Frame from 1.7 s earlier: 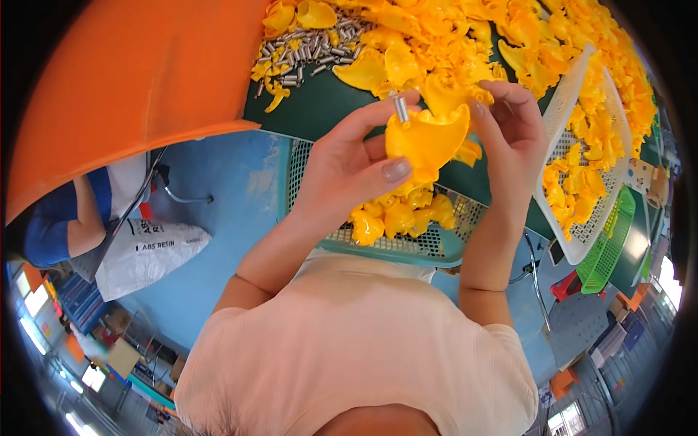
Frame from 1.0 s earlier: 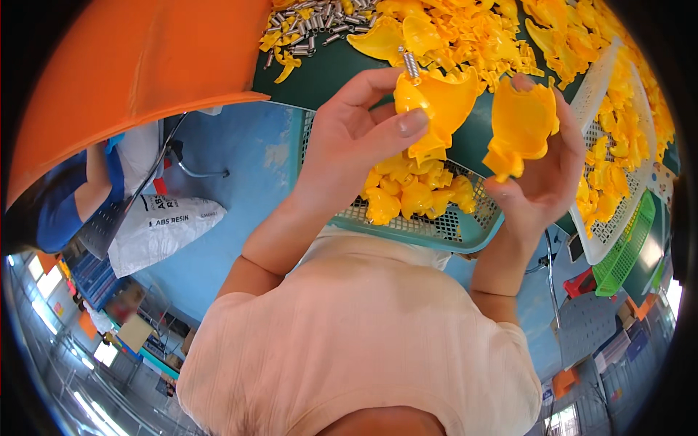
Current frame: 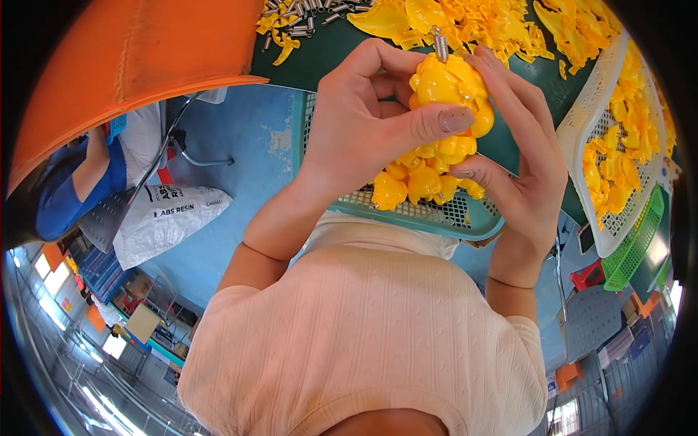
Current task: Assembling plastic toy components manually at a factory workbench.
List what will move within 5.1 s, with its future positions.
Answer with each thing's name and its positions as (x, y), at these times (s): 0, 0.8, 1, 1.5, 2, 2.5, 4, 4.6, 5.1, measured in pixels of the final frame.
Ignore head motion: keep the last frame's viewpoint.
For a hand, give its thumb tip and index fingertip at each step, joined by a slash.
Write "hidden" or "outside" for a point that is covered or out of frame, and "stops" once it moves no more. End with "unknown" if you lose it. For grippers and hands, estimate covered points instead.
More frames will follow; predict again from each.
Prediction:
yellow toy shell half with metal spring: (435, 89) (431, 87) (429, 86) (430, 85) (431, 77) (429, 73) (473, 142) (465, 139) (480, 153)
yellow toy shell half: (474, 100) (470, 95) (468, 95) (469, 94) (471, 87) (470, 97) (505, 140) (514, 143) (515, 137)
left hand: (460, 120)/(428, 71) (456, 119)/(420, 67) (456, 120)/(419, 67) (456, 116)/(420, 68) (462, 105)/(420, 65) (466, 86)/(410, 67) (466, 182)/(468, 123) (472, 195)/(472, 111) (478, 203)/(477, 128)
right hand: (458, 178)/(482, 67) (449, 168)/(479, 66) (448, 170)/(479, 66) (447, 168)/(474, 64) (445, 161)/(479, 58) (455, 157)/(478, 62) (467, 188)/(518, 110) (483, 201)/(528, 98) (497, 194)/(518, 102)

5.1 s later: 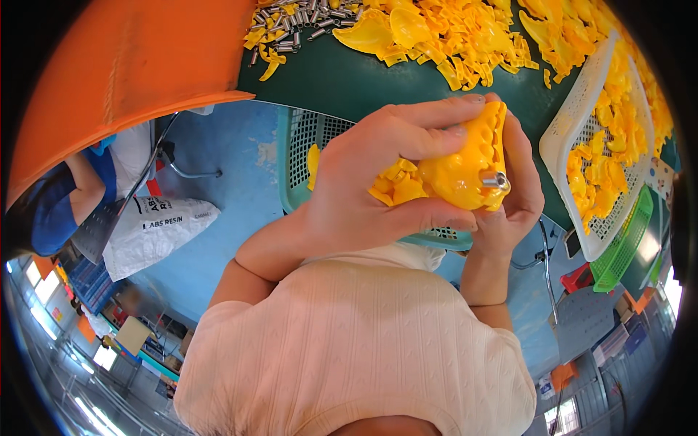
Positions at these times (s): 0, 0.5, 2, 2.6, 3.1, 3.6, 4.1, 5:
yellow toy shell half with metal spring: (462, 169) (460, 170) (445, 158) (445, 162) (443, 174) (463, 142) (471, 160) (444, 154)
yellow toy shell half: (497, 153) (495, 157) (474, 138) (471, 148) (466, 159) (469, 115) (479, 133) (453, 136)
left hand: (461, 217)/(460, 146) (447, 225)/(462, 147) (445, 208)/(446, 104) (442, 191)/(456, 128) (444, 195)/(463, 133) (447, 182)/(446, 101) (449, 185)/(459, 129) (444, 182)/(444, 115)
right hand: (479, 208)/(501, 116) (473, 209)/(495, 126) (506, 168)/(497, 126) (460, 205)/(469, 137) (462, 204)/(474, 161) (515, 145)/(496, 104) (468, 203)/(505, 134) (461, 176)/(483, 133)

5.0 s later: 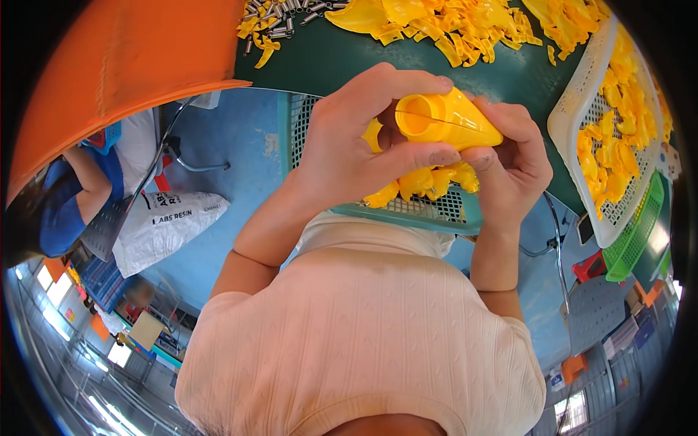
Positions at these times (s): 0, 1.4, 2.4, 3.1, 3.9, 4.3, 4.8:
yellow toy shell half with metal spring: (445, 130) (379, 134) hidden hidden hidden hidden hidden
yellow toy shell half: hidden hidden hidden outside (435, 91) (338, 82) (296, 88)
left hand: (446, 158)/(441, 88) (379, 144)/(369, 109) (413, 151)/(420, 140) (408, 147)/(413, 139) (454, 151)/(441, 51) (302, 77)/(350, 49) (228, 88)/(318, 48)
right hand: (463, 151)/(484, 105) (522, 111)/(515, 97) (577, 2)/outside unknown

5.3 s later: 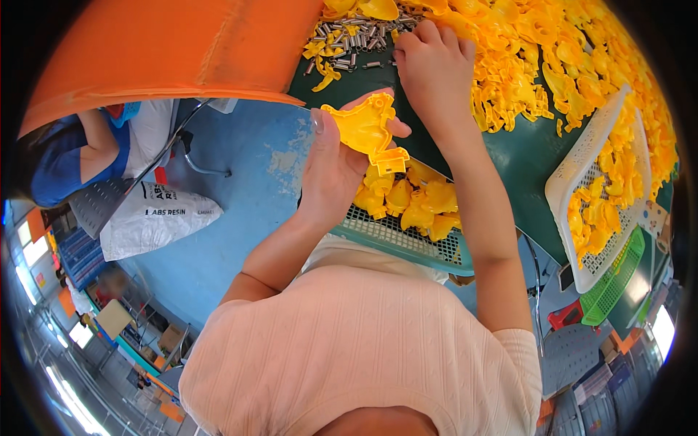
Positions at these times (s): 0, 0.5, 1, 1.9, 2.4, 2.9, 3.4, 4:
yellow toy shell half: (368, 123) (372, 124) (398, 128) (377, 87) (374, 70) stops
yellow toy shell half: hidden hidden (595, 205) (607, 199) (541, 173) (443, 188) (397, 137) (420, 145)
right hand: (401, 50)/(404, 45) (497, 151)/(497, 138) (609, 201)/(612, 196) (614, 207)/(621, 193) (558, 180)/(572, 153) (501, 145)/(502, 130) (413, 65)/(411, 57) (484, 136)/(482, 119)

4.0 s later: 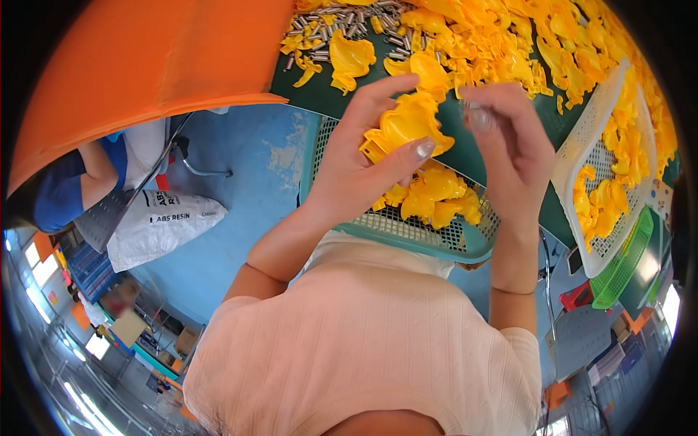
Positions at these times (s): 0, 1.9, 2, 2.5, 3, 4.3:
yellow toy shell half: (407, 131) (411, 139) (401, 126) (413, 121) (433, 130) (433, 136)
small metal spring: (467, 111) (441, 106) (428, 88) (436, 79) (462, 87) (459, 87)
small yellow plastic insert: hidden hidden hidden hidden (533, 92) (483, 119)
left hand: (418, 140)/(406, 78) (424, 165)/(410, 88) (420, 154)/(393, 77) (434, 146)/(406, 73) (461, 164)/(433, 81) (455, 170)/(435, 84)
right hand: (475, 117)/(470, 97) (495, 109)/(500, 99) (487, 93)/(493, 87) (487, 99)/(496, 92) (517, 88)/(529, 79) (489, 129)/(495, 118)

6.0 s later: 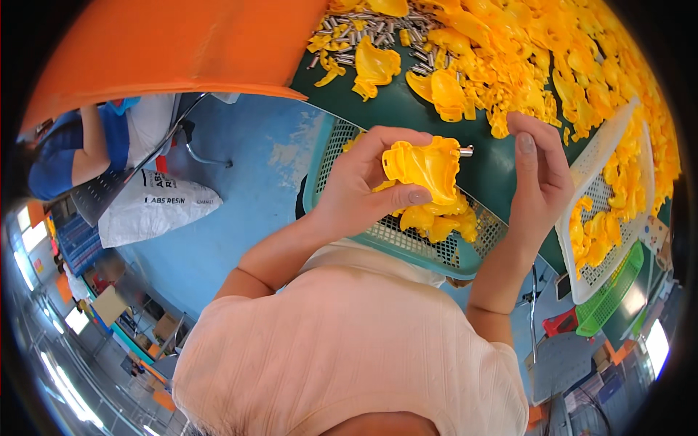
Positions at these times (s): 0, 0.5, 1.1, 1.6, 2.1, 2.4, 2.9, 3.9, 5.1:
yellow toy shell half: (426, 169) (388, 147) (404, 147) (406, 147) (410, 145) (418, 149) (450, 153) (446, 178) (450, 176)
small metal spring: (466, 150) (430, 134) (445, 143) (444, 142) (448, 141) (456, 146) (490, 159) (482, 189) hidden
curved yellow plastic piece: hidden hidden hidden hidden (513, 9) (515, 11) (490, 118) (502, 139) (471, 147)
left hand: (426, 200)/(423, 140) (386, 168)/(383, 110) (400, 163)/(402, 113) (402, 162)/(403, 113) (407, 161)/(408, 112) (415, 166)/(416, 115) (443, 176)/(431, 119) (438, 160)/(426, 138) (441, 162)/(425, 141)
right hand: (522, 135)/(518, 123) (501, 67)/(506, 59) (560, 99)/(566, 92) (535, 52)/(544, 46) (526, 15)/(535, 6) (524, 19)/(532, 7) (514, 107)/(509, 87) (525, 143)/(535, 132) (482, 154)/(490, 148)

